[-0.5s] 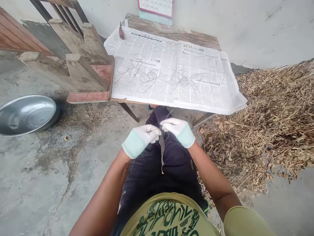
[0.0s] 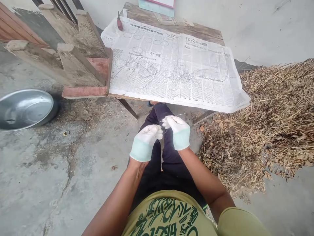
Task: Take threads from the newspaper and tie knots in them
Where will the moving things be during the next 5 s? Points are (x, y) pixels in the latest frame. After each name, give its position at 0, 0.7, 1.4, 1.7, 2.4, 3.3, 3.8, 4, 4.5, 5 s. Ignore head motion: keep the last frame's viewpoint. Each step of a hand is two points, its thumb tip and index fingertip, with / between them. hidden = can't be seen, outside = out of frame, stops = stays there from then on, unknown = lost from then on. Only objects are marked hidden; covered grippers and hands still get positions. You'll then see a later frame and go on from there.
thin pale thread: (164, 123) (163, 131) (161, 135) (160, 137) (156, 138) (155, 124) (149, 129) stops
left hand: (160, 126)/(159, 128) (157, 127)/(160, 129) (157, 130)/(158, 135) (157, 132)/(157, 137) (152, 132)/(154, 136) (152, 128)/(159, 129) (158, 133)/(159, 140) (157, 135)/(157, 144) (155, 131)/(156, 138) (155, 134)/(156, 143)
right hand: (167, 118)/(165, 118) (172, 120)/(168, 123) (173, 121)/(171, 126) (172, 125)/(171, 131) (174, 131)/(172, 139) (173, 124)/(169, 130) (171, 132)/(167, 139) (171, 134)/(169, 143) (186, 125)/(165, 131) (168, 131)/(168, 142)

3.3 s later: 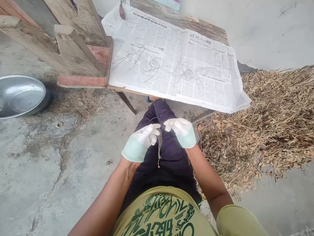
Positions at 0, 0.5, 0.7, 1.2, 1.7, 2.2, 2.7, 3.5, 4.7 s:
thin pale thread: (156, 120) (150, 124) (150, 124) (147, 124) (148, 125) (149, 124) (151, 125) (155, 129) (167, 137)
left hand: (152, 123)/(159, 125) (158, 129)/(158, 136) (158, 131)/(157, 140) (156, 127)/(156, 134) (156, 130)/(156, 139) (157, 128)/(157, 136) (161, 131)/(160, 130) (161, 135)/(161, 132) (161, 139)/(162, 132)
right hand: (174, 121)/(169, 126) (171, 129)/(168, 135) (172, 131)/(169, 139) (187, 122)/(165, 128) (169, 128)/(168, 139) (167, 130)/(163, 134) (166, 131)/(163, 125) (165, 133)/(162, 128) (168, 125)/(166, 128)

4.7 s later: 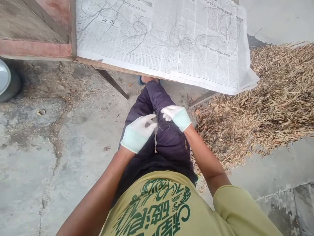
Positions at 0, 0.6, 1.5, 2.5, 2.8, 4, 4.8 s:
thin pale thread: (162, 123) (164, 127) (161, 126) (151, 118) (150, 118) (154, 124) (154, 123)
left hand: (156, 125)/(157, 117) (161, 133)/(158, 135) (163, 131)/(161, 128) (149, 126)/(154, 125) (150, 126)/(152, 133) (151, 128)/(150, 134) (153, 128)/(151, 134)
right hand: (163, 110)/(161, 112) (161, 111)/(160, 115) (159, 112)/(158, 116) (156, 114)/(148, 112) (154, 115)/(146, 114) (159, 118)/(154, 123) (155, 118)/(151, 121)

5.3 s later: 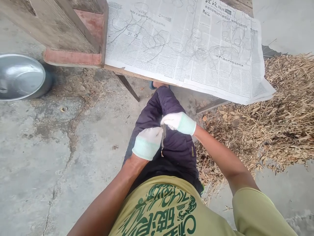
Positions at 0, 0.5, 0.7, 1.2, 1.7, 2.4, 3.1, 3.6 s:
thin pale thread: (163, 128) (163, 125) (165, 125) (169, 128) (167, 126) (169, 133) (160, 113) (163, 112)
left hand: (160, 130)/(160, 139) (160, 127)/(160, 133) (162, 127)/(163, 126) (173, 136)/(171, 128) (167, 135)/(170, 129) (167, 123)/(167, 123) (158, 114)/(160, 113) (160, 115)/(162, 114)
right hand: (165, 121)/(161, 125) (166, 117)/(162, 118) (167, 116)/(163, 118) (168, 115)/(163, 112) (169, 120)/(166, 115) (166, 118)/(164, 117) (169, 122)/(170, 127) (170, 121)/(172, 128)

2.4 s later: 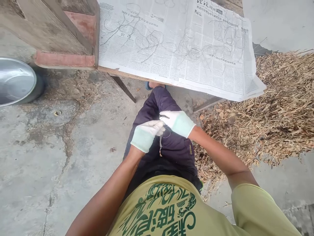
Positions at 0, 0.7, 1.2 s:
thin pale thread: (166, 132) (157, 112) (159, 111)
left hand: (164, 122)/(164, 123) (154, 113)/(156, 113) (156, 115)/(159, 114)
right hand: (162, 118)/(161, 117) (166, 121)/(167, 126) (167, 121)/(169, 127)

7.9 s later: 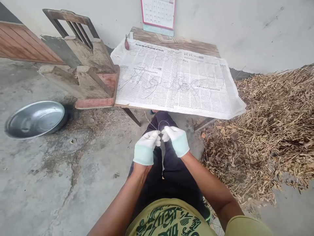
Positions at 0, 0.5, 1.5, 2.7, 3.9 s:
thin pale thread: (160, 125) (156, 128) (165, 143) (160, 140) (158, 159)
left hand: (159, 131)/(160, 133) (161, 134)/(159, 135) (166, 141)/(161, 144) (159, 135)/(155, 144) (163, 153)/(155, 159)
right hand: (165, 127)/(162, 133) (163, 132)/(159, 131) (165, 131)/(162, 134) (170, 134)/(164, 136) (174, 138)/(172, 151)

